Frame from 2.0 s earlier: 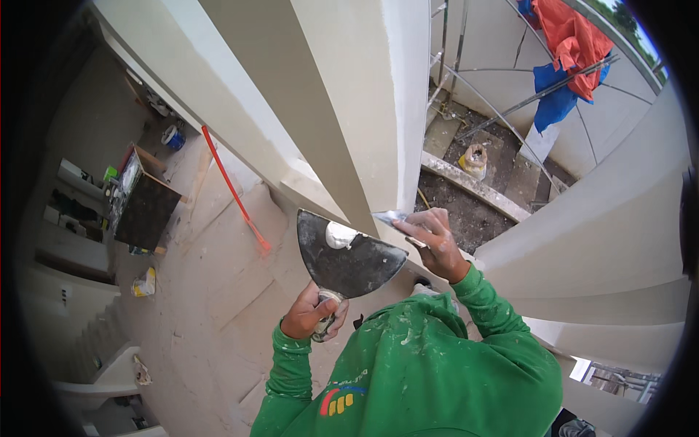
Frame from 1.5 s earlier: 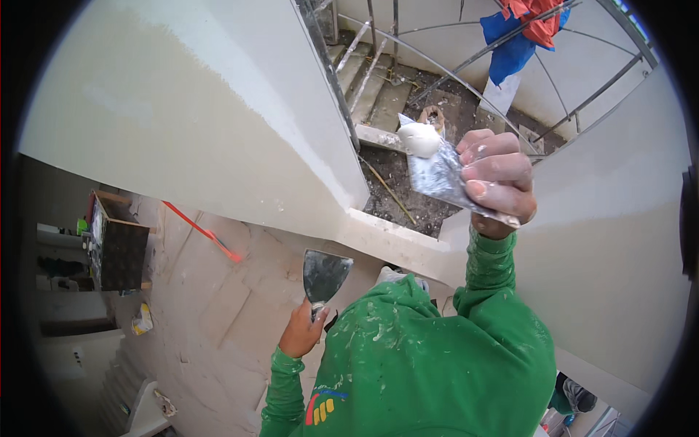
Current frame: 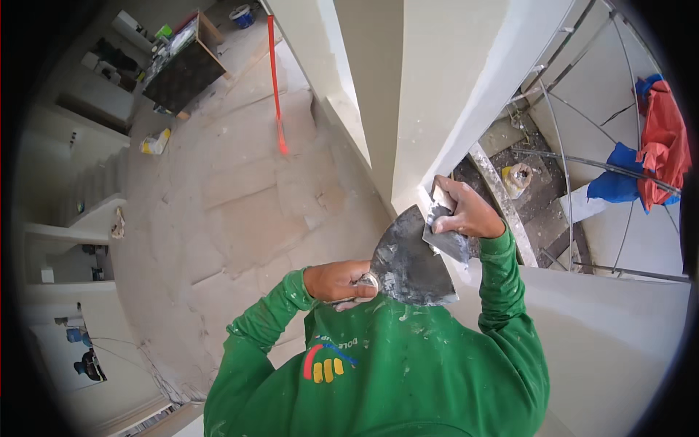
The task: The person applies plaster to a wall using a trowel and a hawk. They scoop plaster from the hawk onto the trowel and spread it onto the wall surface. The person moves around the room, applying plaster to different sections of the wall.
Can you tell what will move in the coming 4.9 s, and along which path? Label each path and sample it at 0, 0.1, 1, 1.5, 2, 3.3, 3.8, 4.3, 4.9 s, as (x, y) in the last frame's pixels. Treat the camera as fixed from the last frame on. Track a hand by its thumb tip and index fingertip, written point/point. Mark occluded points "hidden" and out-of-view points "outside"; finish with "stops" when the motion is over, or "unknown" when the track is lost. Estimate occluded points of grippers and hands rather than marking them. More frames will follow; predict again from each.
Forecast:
wide putty knife with handle: (402, 270) (333, 241) (159, 202) (155, 139) (167, 146) (238, 294) (270, 337) (266, 376) (293, 353)
small rectangular metal scraper: (448, 229) (430, 243) (167, 220) (158, 151) (156, 170) (267, 375) (282, 364) (317, 382) (311, 374)
left hand: (378, 285)/(381, 284) (320, 280)/(330, 275) (177, 227)/(174, 214) (167, 172)/(171, 157) (170, 187)/(175, 171) (230, 313)/(236, 291) (252, 350)/(262, 337) (237, 373)/(249, 367) (274, 364)/(292, 353)
right hand: (428, 225)/(434, 197) (420, 224)/(430, 202) (181, 237)/(161, 223) (162, 175)/(152, 157) (161, 187)/(149, 170) (270, 375)/(252, 376) (278, 370)/(265, 366) (293, 376)/(320, 349) (316, 367)/(311, 372)

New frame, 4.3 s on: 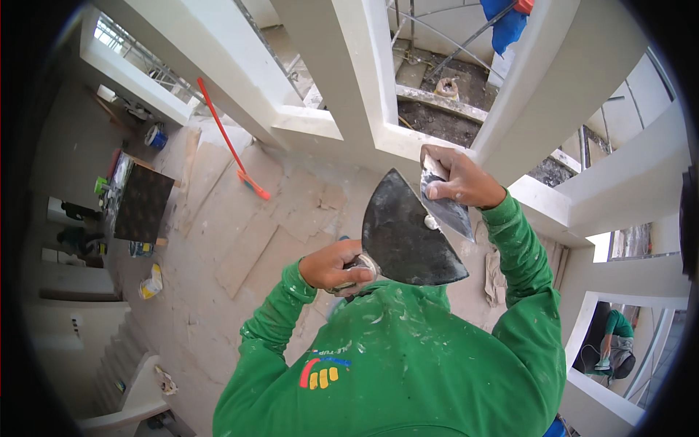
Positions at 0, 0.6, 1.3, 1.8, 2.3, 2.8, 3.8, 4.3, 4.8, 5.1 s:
wide putty knife with handle: (399, 243) (401, 192) (368, 217) (102, 318) (170, 214) (356, 213) (379, 225) (373, 247) (333, 253) (327, 208)
small rectangular metal scraper: (444, 200) (435, 217) (591, 291) (436, 199) (453, 216) (389, 200) (364, 232) (310, 210) (295, 193) (283, 192)
left hand: (368, 272)/(375, 265) (396, 224)/(401, 203) (356, 263)/(363, 245) (162, 435)/(169, 421) (214, 299)/(220, 301) (354, 236)/(364, 231) (368, 247)/(364, 243) (311, 219)/(304, 191) (276, 218)/(301, 171) (260, 213)/(277, 159)
right hand: (422, 210)/(417, 169) (432, 209)/(432, 204) (624, 207)/(626, 202) (436, 200)/(438, 198) (456, 217)/(457, 214) (384, 235)/(371, 224) (389, 227)/(381, 207) (359, 234)/(354, 219) (326, 231)/(310, 215) (313, 210)/(300, 191)

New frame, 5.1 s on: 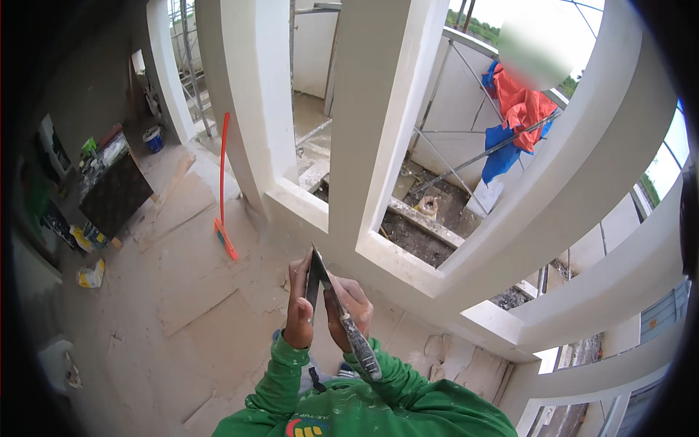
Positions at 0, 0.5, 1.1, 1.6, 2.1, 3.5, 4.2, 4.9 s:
wide putty knife with handle: (339, 306) (290, 250) (221, 233) (203, 210) (225, 237) outside (106, 396) (144, 298)
small rectangular metal scraper: (312, 284) (240, 239) (179, 188) (162, 186) (197, 217) (123, 414) (86, 364) (105, 345)
left hand: (295, 299)/(306, 248) (224, 256)/(247, 209) (171, 193)/(196, 159) (140, 194)/(180, 164) (179, 230)/(207, 190) outside/(119, 387) (83, 388)/(82, 358) (99, 322)/(106, 303)
right hand: (322, 303)/(319, 285) (271, 265)/(268, 256) (214, 213)/(216, 208) (201, 219)/(193, 200) (214, 239)/(212, 213) outside/(148, 436) (111, 399)/(94, 382) (150, 310)/(136, 289)

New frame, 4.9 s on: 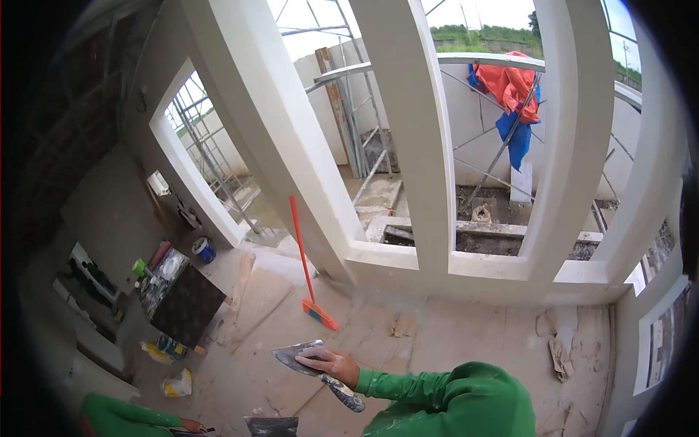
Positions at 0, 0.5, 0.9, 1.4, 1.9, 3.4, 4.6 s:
wide putty knife with handle: (309, 365) (401, 400) (422, 407) (462, 397) (483, 351) (429, 345) (339, 350)
small rectangular metal scraper: (272, 427) outside (461, 418) (502, 358) (552, 313) (453, 349) (344, 300)
left hand: (262, 404)/(263, 385) (414, 429)/(421, 417) (434, 427)/(445, 417) (493, 371)/(486, 366) (508, 364)/(499, 360) (454, 373)/(449, 368) (358, 362)/(357, 363)
right hand: (317, 374)/(298, 359) (414, 412)/(392, 413) (472, 388)/(468, 374) (518, 362)/(508, 360) (559, 314)/(556, 313) (479, 351)/(460, 345) (346, 291)/(340, 283)

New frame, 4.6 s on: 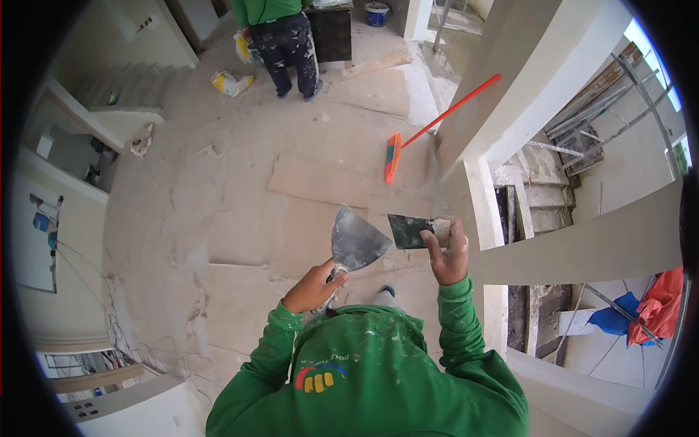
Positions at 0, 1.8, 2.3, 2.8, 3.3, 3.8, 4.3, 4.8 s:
wide putty knife with handle: (354, 246) (274, 150) (303, 74) (337, 54) (352, 38) (365, 26) (376, 15) (373, 22)
small rectangular metal scraper: (418, 232) (380, 117) (414, 109) (415, 62) (414, 30) (398, 17) (384, 7) outside
left hand: (347, 278)/(348, 273) (287, 146)/(284, 150) (305, 73)/(303, 76) (336, 52)/(334, 55) (365, 16)/(363, 19) (366, 17)/(365, 21) (376, 13)/(376, 17) (379, 21)/(380, 25)
right hand: (431, 229)/(439, 215) (383, 123)/(380, 125) (413, 112)/(416, 117) (417, 85)/(420, 87) (414, 32)/(417, 36) (423, 29)/(427, 32) (383, 9)/(382, 10) outside

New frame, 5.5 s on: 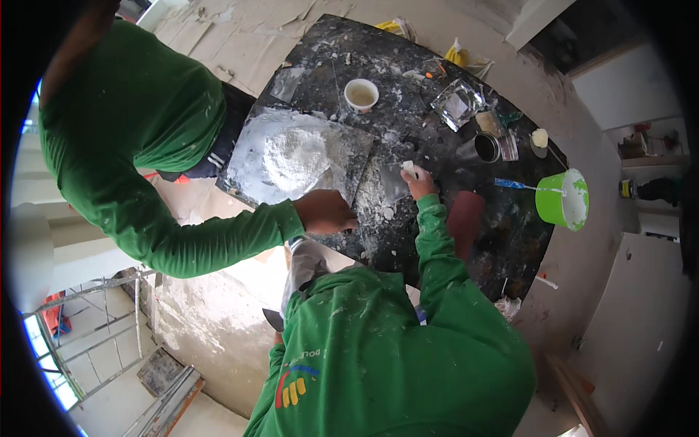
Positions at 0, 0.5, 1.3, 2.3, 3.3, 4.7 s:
wide putty knife with handle: (274, 320) (284, 320) (288, 265) (486, 261) (549, 300) hidden
small rectangular metal scraper: (398, 179) (400, 204) (412, 197) (412, 197) (412, 197) hidden
left hand: (342, 219)/(346, 219) (397, 152)/(409, 138) (272, 266)/(283, 253) (455, 260)/(470, 241) (560, 302)/(565, 288) (589, 158)/(582, 147)
right hand: (399, 171)/(405, 166) (397, 194)/(402, 181) (382, 328)/(388, 323) (436, 361)/(436, 358) (504, 354)/(496, 350) (572, 172)/(571, 173)

